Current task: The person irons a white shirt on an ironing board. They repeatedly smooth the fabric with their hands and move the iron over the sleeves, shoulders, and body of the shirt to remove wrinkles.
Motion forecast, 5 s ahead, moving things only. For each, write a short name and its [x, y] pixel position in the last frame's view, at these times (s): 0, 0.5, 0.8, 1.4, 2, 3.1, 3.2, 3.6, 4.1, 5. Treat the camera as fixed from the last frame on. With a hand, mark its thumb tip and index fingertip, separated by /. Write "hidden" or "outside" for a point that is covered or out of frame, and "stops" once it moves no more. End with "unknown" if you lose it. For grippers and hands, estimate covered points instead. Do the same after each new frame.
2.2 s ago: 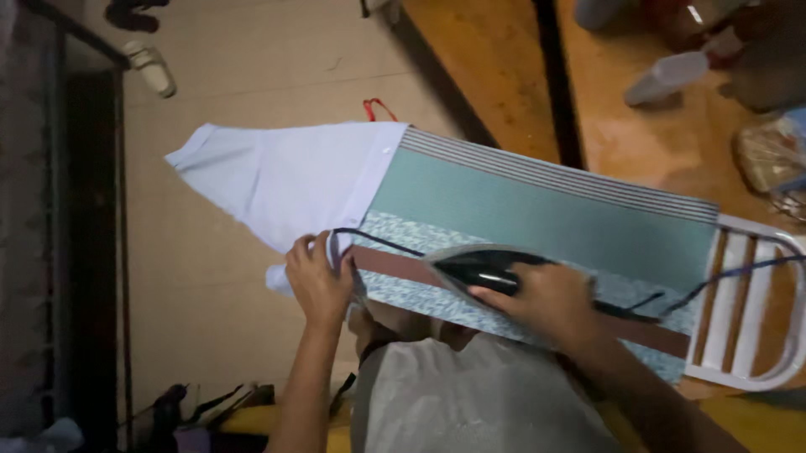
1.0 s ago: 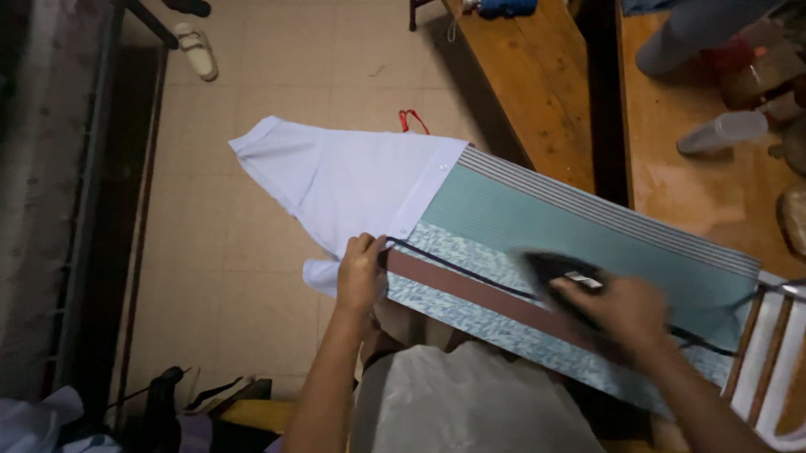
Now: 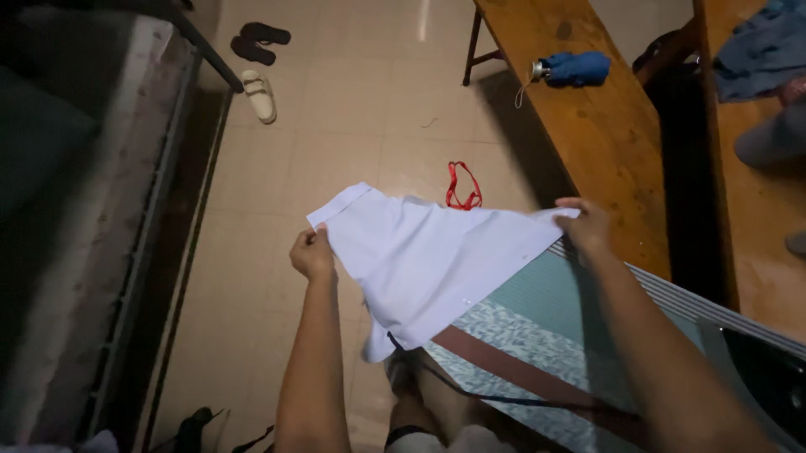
black clothes iron: [768, 380] [768, 380] [768, 380] [768, 380] [768, 380] [735, 392] [728, 395] [579, 347] [500, 335] [538, 317]
white short-sleeved shirt: [428, 258] [465, 298] [453, 300] [448, 318] [442, 330] [429, 314] [431, 315] [431, 308] [417, 314] [424, 320]
left hand: [323, 228]/[321, 234] [317, 227]/[305, 219] [391, 350]/[409, 348] [377, 368]/[384, 359] [396, 374]/[396, 374] [381, 367]/[391, 363] [382, 369]/[391, 364] [389, 373]/[391, 366] [385, 393]/[384, 389] [387, 391]/[387, 389]
right hand: [557, 217]/[562, 202] [584, 381]/[590, 367] [579, 358]/[602, 347] [569, 388]/[575, 391] [543, 377]/[565, 389] [727, 402]/[757, 423] [718, 406]/[745, 424] [571, 400]/[597, 380] [463, 382]/[499, 359] [521, 389]/[542, 349]

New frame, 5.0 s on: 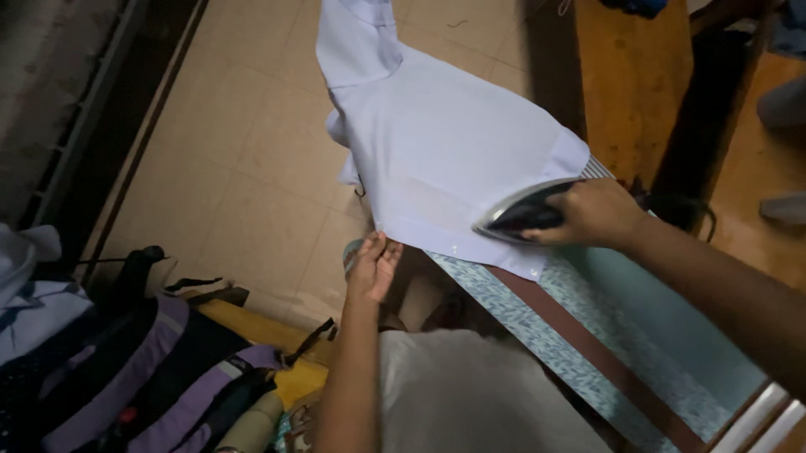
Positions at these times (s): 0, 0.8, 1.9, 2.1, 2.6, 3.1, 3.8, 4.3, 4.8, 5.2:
black clothes iron: [549, 214] [564, 212] [586, 212] [534, 189] [411, 98] [515, 148] [518, 103] [474, 63] [612, 176] [712, 302]
white short-sleeved shirt: [447, 151] [454, 148] [460, 142] [452, 136] [425, 150] [449, 132] stops
left hand: [381, 237]/[380, 236] [383, 238]/[383, 237] [402, 237]/[401, 235] [393, 227]/[394, 226] [374, 198]/[376, 192] [360, 195]/[342, 187] [437, 176]/[401, 136] [442, 173]/[404, 133] [432, 172]/[396, 128] [378, 51]/[403, 2]
right hand: [529, 244]/[560, 217] [540, 255]/[565, 224] [559, 250]/[583, 219] [499, 210]/[539, 192] [377, 113]/[425, 110] [475, 160]/[523, 161] [472, 117]/[518, 121] [423, 78]/[466, 78] [574, 166]/[600, 209] [686, 280]/[730, 307]

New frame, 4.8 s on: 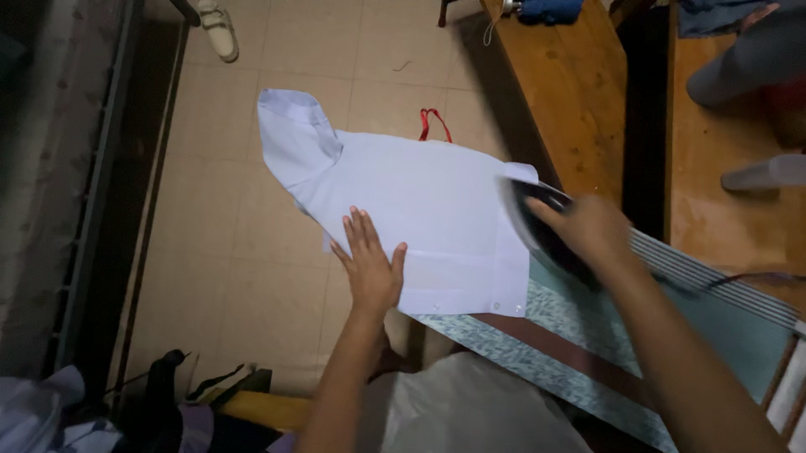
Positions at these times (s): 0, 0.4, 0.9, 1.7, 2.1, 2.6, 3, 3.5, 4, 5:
black clothes iron: [554, 232] [688, 317] [759, 333] [759, 333] [759, 333] [759, 333] [759, 333] [759, 333] [759, 333] [773, 345]
white short-sleeved shirt: [409, 214] [409, 214] [432, 199] [436, 215] [451, 228] [451, 231] [488, 249] [484, 252] [506, 260] [506, 260]
left hand: [404, 244]/[360, 213] [328, 148]/[340, 104] [316, 109]/[328, 102] [437, 150]/[451, 127] [523, 156]/[504, 134] [501, 168]/[502, 164] [645, 241]/[641, 241] [612, 278]/[611, 274] [440, 318]/[460, 276] [364, 180]/[353, 153]
right hand: [530, 209]/[567, 240] [667, 286]/[717, 303] [537, 218]/[554, 224] [507, 236]/[530, 235] [422, 404]/[416, 385] [477, 299]/[492, 304] [585, 432]/[587, 435] [543, 400]/[552, 409] [628, 397]/[651, 401] [740, 350]/[755, 368]

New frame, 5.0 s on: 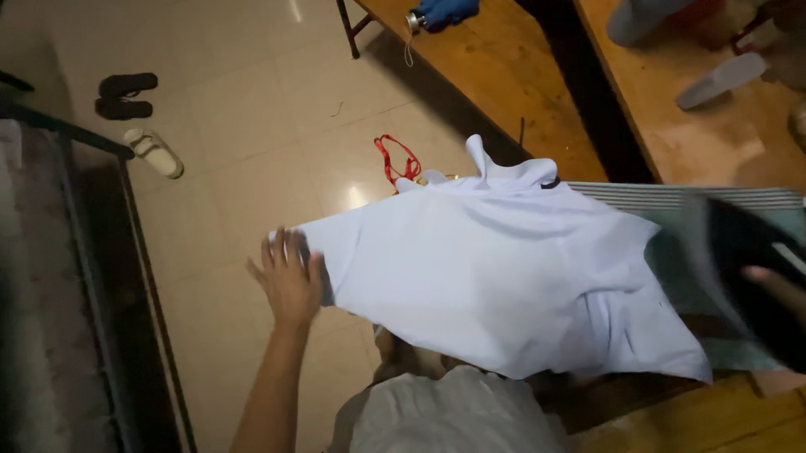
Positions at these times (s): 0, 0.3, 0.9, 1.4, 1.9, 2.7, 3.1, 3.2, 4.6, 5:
black clothes iron: [751, 279] [525, 275] [418, 209] [474, 245] [503, 239] [432, 300] [518, 292] [546, 298] [567, 312] [566, 282]
white short-sleeved shirt: [485, 271] [471, 267] [464, 267] [472, 281] [475, 277] [490, 262] [501, 272] [496, 279] [492, 281] [488, 277]
left hand: [319, 257]/[297, 236] [323, 219]/[316, 224] [319, 218]/[311, 221] [359, 214]/[352, 224] [367, 216]/[367, 215] [385, 203]/[386, 195] [518, 188]/[539, 170] [543, 198]/[562, 187] [563, 185]/[568, 174] [522, 160]/[535, 156]
right hand: [727, 270]/[748, 276] [517, 262]/[548, 274] [399, 205]/[443, 211] [459, 234]/[503, 249] [497, 227]/[537, 244] [406, 317]/[449, 312] [491, 279]/[525, 305] [521, 275]/[547, 308] [566, 285]/[571, 328] [568, 249]/[582, 290]

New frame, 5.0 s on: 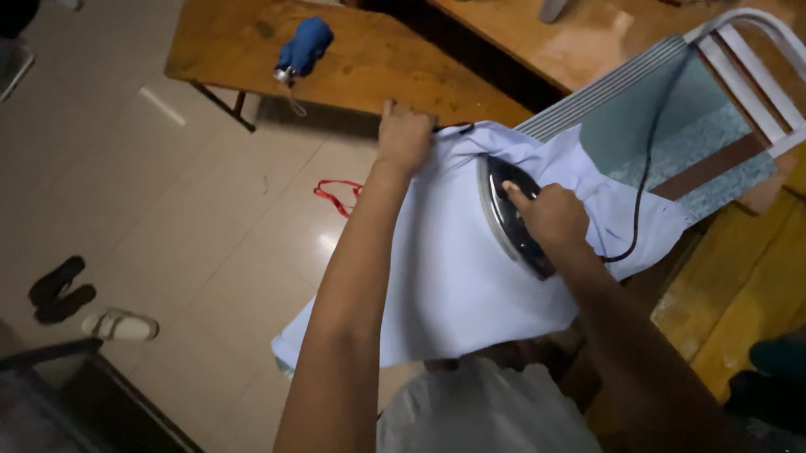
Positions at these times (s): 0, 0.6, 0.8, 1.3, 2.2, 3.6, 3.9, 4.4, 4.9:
black clothes iron: [519, 216] [488, 230] [464, 255] [479, 294] [677, 117] hidden [610, 129] stops
white short-sleeved shirt: [460, 252] [468, 251] [468, 251] [468, 251] [494, 248] [403, 215] [397, 274] [371, 296] [403, 282]
left hand: [423, 139]/[432, 128] [333, 311]/[311, 297] [322, 332]/[287, 322] [343, 323]/[303, 319] [495, 167]/[498, 158] [306, 370]/[282, 386] [459, 334]/[426, 327] [464, 319]/[457, 307] [512, 290]/[495, 268]
right hand: [505, 188]/[539, 214] [468, 208]/[506, 222] [434, 242]/[476, 248] [453, 312]/[490, 299] [663, 92]/[699, 105] [394, 90]/[393, 60] [463, 158]/[484, 148] [432, 165]/[439, 170] [485, 137]/[490, 130]

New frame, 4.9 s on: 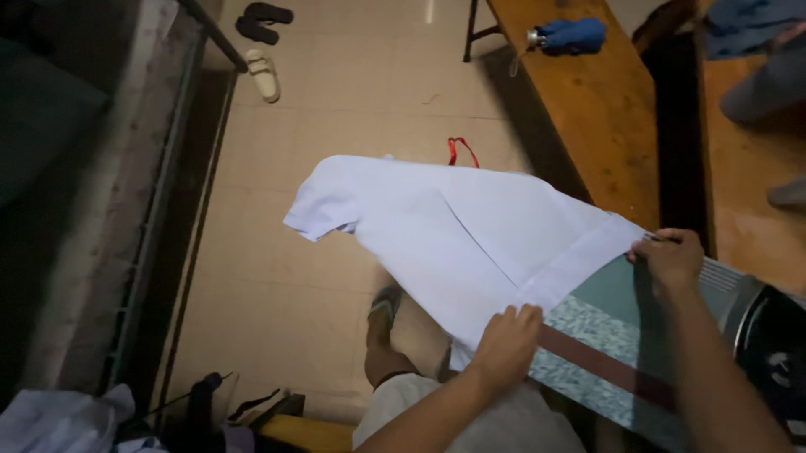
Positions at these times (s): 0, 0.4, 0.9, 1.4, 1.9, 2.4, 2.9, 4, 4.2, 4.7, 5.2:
black clothes iron: [771, 352] [786, 374] [738, 362] [525, 261] [444, 217] [537, 296] [472, 282] [511, 334] [581, 306] [518, 220] [503, 248]
white short-sleeved shirt: [469, 245] [473, 252] [473, 252] [463, 246] [456, 258] [462, 251] [464, 244] [469, 244] [473, 252] [478, 256] [482, 253]
left hand: [528, 346]/[536, 318] [554, 364]/[544, 307] [418, 223]/[390, 189] [341, 185]/[329, 178] [347, 189]/[331, 180] [344, 192]/[326, 181] [346, 192]/[328, 180] [346, 194]/[332, 185] [348, 195]/[333, 186] stops
right hand: [644, 237]/[655, 236] [778, 342]/outside [729, 342]/[754, 345] [517, 262]/[555, 268] [433, 208]/[473, 214] [529, 290]/[565, 309] [469, 284]/[505, 295] [503, 328]/[532, 332] [573, 298]/[596, 305] [501, 215]/[540, 226] [482, 251]/[523, 263]

